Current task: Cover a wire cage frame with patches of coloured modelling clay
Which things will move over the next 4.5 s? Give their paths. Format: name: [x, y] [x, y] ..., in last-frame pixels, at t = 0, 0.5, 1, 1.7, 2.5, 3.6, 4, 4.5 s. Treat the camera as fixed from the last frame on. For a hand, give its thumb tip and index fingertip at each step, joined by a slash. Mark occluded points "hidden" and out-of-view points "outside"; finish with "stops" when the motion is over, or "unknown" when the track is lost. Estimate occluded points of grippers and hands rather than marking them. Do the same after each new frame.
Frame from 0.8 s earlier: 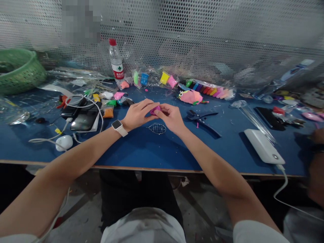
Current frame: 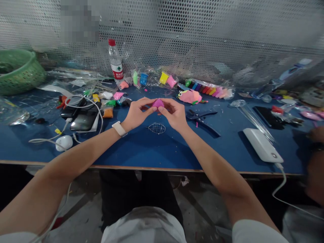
magenta modelling clay patch: [158, 105] [161, 107] [158, 107] [159, 109] [157, 113] [159, 106] [157, 104] [159, 103]
left hand: [158, 108]/[159, 101] [160, 111]/[161, 109] [160, 111]/[159, 110] [159, 112]/[155, 117] [157, 108]/[157, 113] [161, 112]/[157, 114] [157, 104]/[152, 110] [158, 105]/[151, 113]
right hand: [157, 108]/[156, 101] [159, 114]/[159, 104] [157, 110]/[157, 106] [158, 106]/[157, 108] [156, 107]/[156, 109] [159, 104]/[161, 107] [154, 107]/[158, 111] [156, 106]/[157, 110]

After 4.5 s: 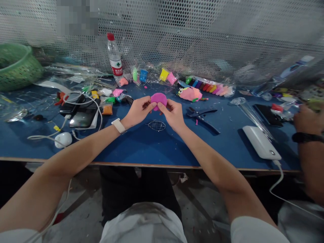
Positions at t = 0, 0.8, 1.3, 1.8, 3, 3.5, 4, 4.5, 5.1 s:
magenta modelling clay patch: [159, 100] [158, 107] [157, 104] [155, 99] [156, 104] [155, 111] [153, 110] [158, 118] [155, 121]
left hand: [158, 102]/[151, 110] [159, 106]/[151, 112] [159, 106]/[156, 111] [158, 103]/[154, 108] [156, 103]/[149, 111] [156, 104]/[151, 111] [156, 105]/[153, 111] [157, 109]/[158, 112] [153, 128]/[156, 118]
right hand: [156, 103]/[157, 108] [158, 101]/[158, 106] [159, 101]/[158, 105] [156, 105]/[158, 102] [154, 107]/[156, 106] [156, 106]/[156, 105] [152, 111]/[157, 109] [162, 120]/[161, 118] [157, 130]/[161, 125]

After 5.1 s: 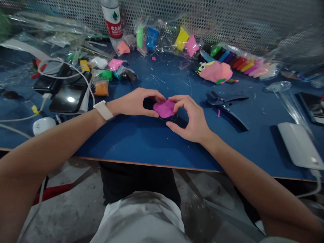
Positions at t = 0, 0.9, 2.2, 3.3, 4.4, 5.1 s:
magenta modelling clay patch: [165, 109] [162, 114] [177, 104] [172, 114] [167, 113] [169, 116]
silver wire cage frame: [167, 115] [162, 118] [176, 108] [172, 111] [170, 108] [172, 111]
left hand: [161, 118]/[165, 104] [151, 113]/[155, 110] [170, 110]/[166, 101] [178, 109]/[169, 109] [169, 95]/[164, 103] [171, 105]/[169, 111]
right hand: [166, 122]/[172, 114] [158, 120]/[155, 109] [167, 111]/[171, 96] [172, 104]/[170, 102] [177, 104]/[171, 103] [178, 106]/[171, 105]

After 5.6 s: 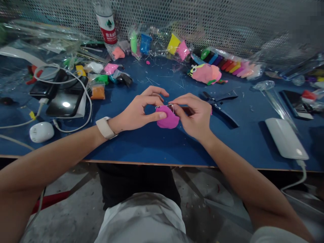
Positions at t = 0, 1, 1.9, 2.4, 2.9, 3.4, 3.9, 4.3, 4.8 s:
magenta modelling clay patch: [167, 117] [163, 120] [169, 110] [170, 112] [173, 110] [176, 95] [167, 106] [162, 102] [159, 108]
silver wire cage frame: [167, 113] [165, 115] [170, 107] [170, 109] [173, 108] [175, 107] [169, 117] [164, 111] [165, 116]
left hand: [168, 117]/[163, 114] [168, 113]/[164, 116] [159, 94]/[161, 98] [164, 99]/[160, 103] [164, 95]/[159, 105] [156, 101]/[163, 83] [165, 120]/[179, 94] [165, 118]/[170, 97] [159, 116]/[170, 103]
right hand: [171, 104]/[167, 106] [169, 108]/[166, 111] [175, 99]/[172, 103] [173, 101]/[171, 106] [169, 102]/[173, 108] [172, 100]/[175, 104] [162, 110]/[165, 117] [172, 115]/[172, 87] [158, 118]/[152, 104]

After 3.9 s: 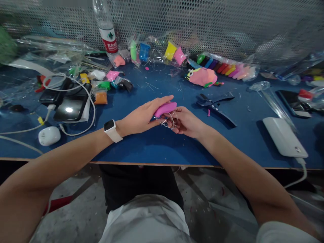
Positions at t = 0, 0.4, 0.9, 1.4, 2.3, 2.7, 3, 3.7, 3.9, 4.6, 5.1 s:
magenta modelling clay patch: [166, 109] [160, 105] [158, 111] [160, 111] [160, 106] [160, 110] [159, 110] [162, 112] [160, 112] [157, 106] [156, 106]
silver wire cage frame: [168, 119] [163, 113] [164, 118] [161, 116] [161, 114] [161, 121] [161, 121] [161, 123] [161, 122] [158, 118] [157, 117]
left hand: [164, 121]/[176, 98] [164, 119]/[168, 101] [158, 118]/[168, 105] [157, 117]/[169, 100] [167, 119]/[167, 101] [168, 119]/[165, 114] [168, 116]/[162, 115] [167, 117]/[165, 118] [166, 116]/[167, 116] [164, 106]/[166, 108] [163, 104]/[165, 107]
right hand: [161, 113]/[164, 119] [170, 116]/[169, 91] [157, 120]/[151, 107] [162, 117]/[153, 109] [174, 110]/[161, 104] [165, 115]/[159, 104] [164, 111]/[158, 105] [161, 115]/[156, 108] [160, 114]/[155, 109] [162, 112]/[160, 106] [161, 114]/[160, 107]

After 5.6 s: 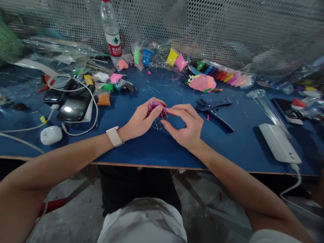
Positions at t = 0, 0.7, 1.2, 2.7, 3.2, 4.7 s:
magenta modelling clay patch: [157, 108] [162, 111] [162, 111] [163, 110] [169, 102] [164, 116]
silver wire cage frame: [157, 118] [161, 119] [162, 120] [163, 119] [170, 109] [165, 106]
left hand: [163, 104]/[165, 107] [166, 118]/[172, 105] [162, 111]/[172, 103] [163, 107]/[163, 106] [164, 112]/[161, 91] [166, 115]/[166, 113]
right hand: [163, 119]/[163, 112] [162, 123]/[162, 102] [162, 119]/[160, 109] [167, 111]/[160, 111] [170, 111]/[172, 97] [166, 116]/[166, 97]

